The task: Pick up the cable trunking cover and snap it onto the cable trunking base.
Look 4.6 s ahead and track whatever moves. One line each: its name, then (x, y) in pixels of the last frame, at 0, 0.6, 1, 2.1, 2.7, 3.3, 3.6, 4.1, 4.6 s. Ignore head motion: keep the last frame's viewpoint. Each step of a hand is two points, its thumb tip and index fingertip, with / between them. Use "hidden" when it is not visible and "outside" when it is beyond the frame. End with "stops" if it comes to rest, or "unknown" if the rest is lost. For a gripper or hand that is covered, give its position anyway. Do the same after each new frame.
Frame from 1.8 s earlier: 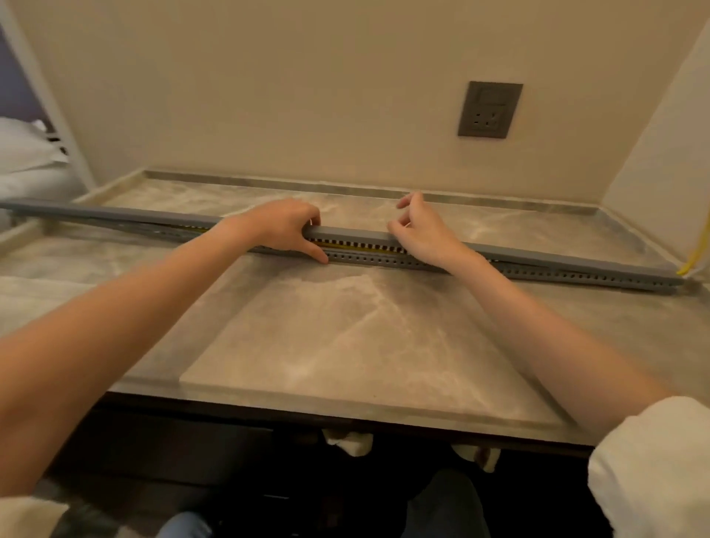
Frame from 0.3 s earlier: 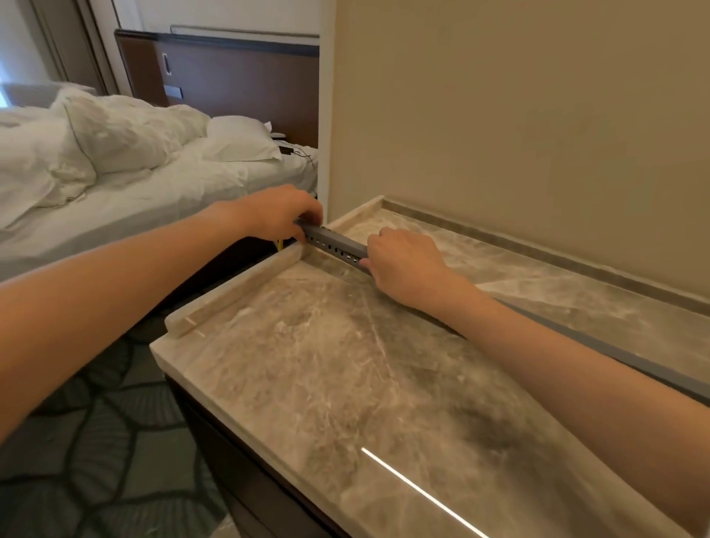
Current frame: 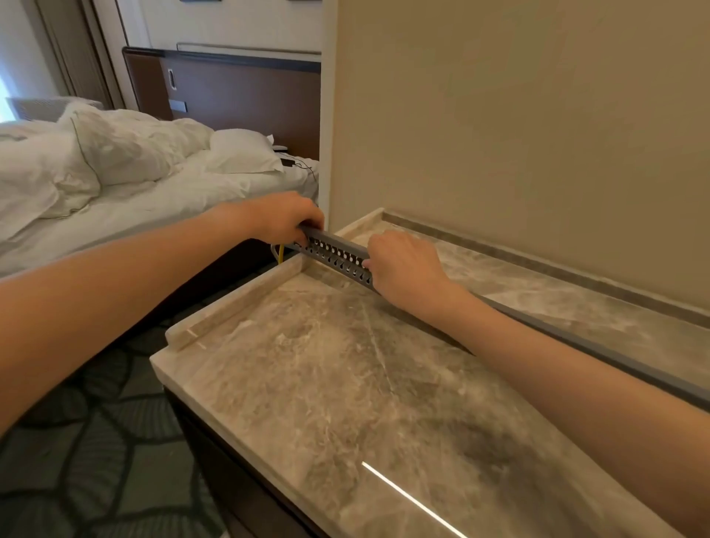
long gray trunking cover: (549, 329) (535, 330) (526, 326) (506, 321) (479, 311) (468, 307) (467, 305) (477, 310) (484, 312)
gray slotted trunking base: (355, 270) (350, 269) (336, 262) (321, 254) (489, 336) (491, 333) (528, 350) (473, 330) (595, 379)
left hand: (305, 239)/(316, 237) (304, 243)/(319, 243) (305, 240)/(323, 237) (285, 246)/(282, 232) (287, 242)/(278, 233) (286, 243)/(276, 232) (287, 243)/(276, 231) (308, 209)/(296, 228) (293, 219)/(291, 216)
right hand: (371, 258)/(376, 261) (363, 256)/(375, 264) (342, 271)/(355, 252) (332, 261)/(341, 254) (319, 263)/(325, 254) (321, 260)/(324, 254) (319, 259)/(323, 253) (329, 251)/(326, 249) (320, 233)/(329, 258)

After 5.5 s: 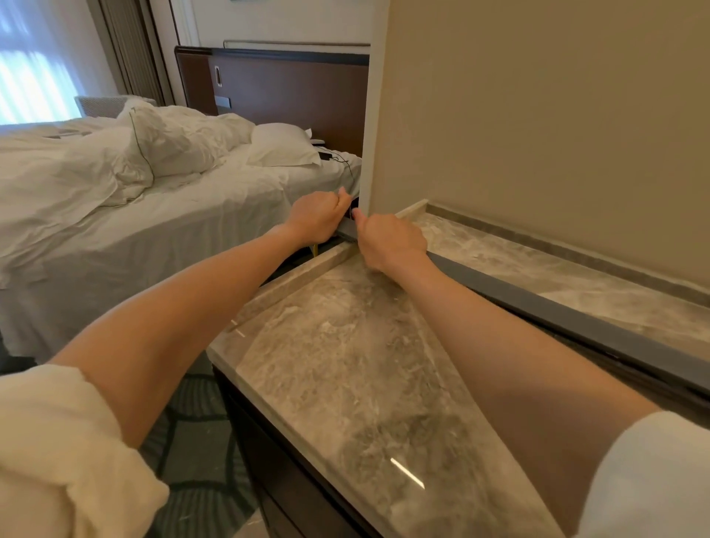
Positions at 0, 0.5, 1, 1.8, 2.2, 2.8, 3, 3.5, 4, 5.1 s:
long gray trunking cover: (532, 305) (596, 335) (616, 347) outside outside outside outside outside outside outside
gray slotted trunking base: (566, 344) (580, 349) (599, 356) outside outside outside outside outside outside outside
left hand: (333, 209)/(333, 194) (344, 210)/(337, 210) (551, 343)/(540, 317) (575, 315)/(574, 300) (689, 354)/(649, 326) (686, 319)/(661, 298) (680, 311)/(660, 293) (569, 280)/(567, 273) (581, 238)/(577, 232) (557, 261)/(561, 239)
right hand: (367, 216)/(364, 223) (462, 284)/(484, 293) (614, 367)/(635, 356) outside outside outside outside outside outside outside

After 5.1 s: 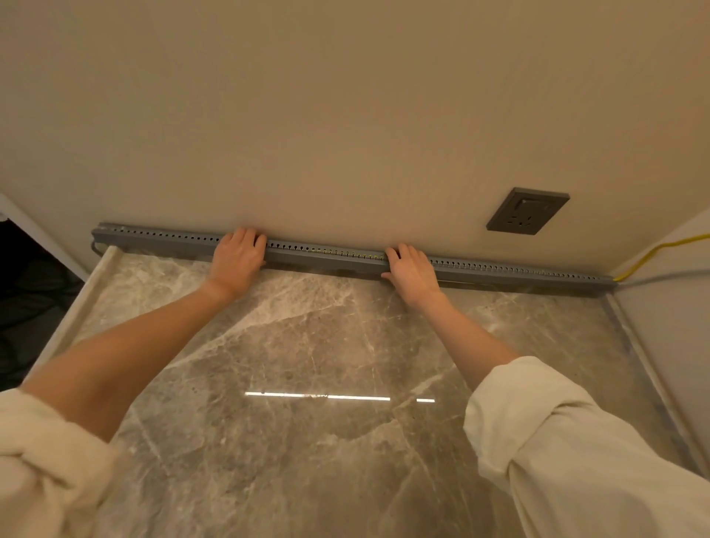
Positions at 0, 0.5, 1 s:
left hand: (254, 271)/(250, 252) (263, 272)/(255, 253) (274, 256)/(261, 252)
right hand: (383, 273)/(391, 252) (393, 274)/(402, 254) (413, 271)/(420, 260)

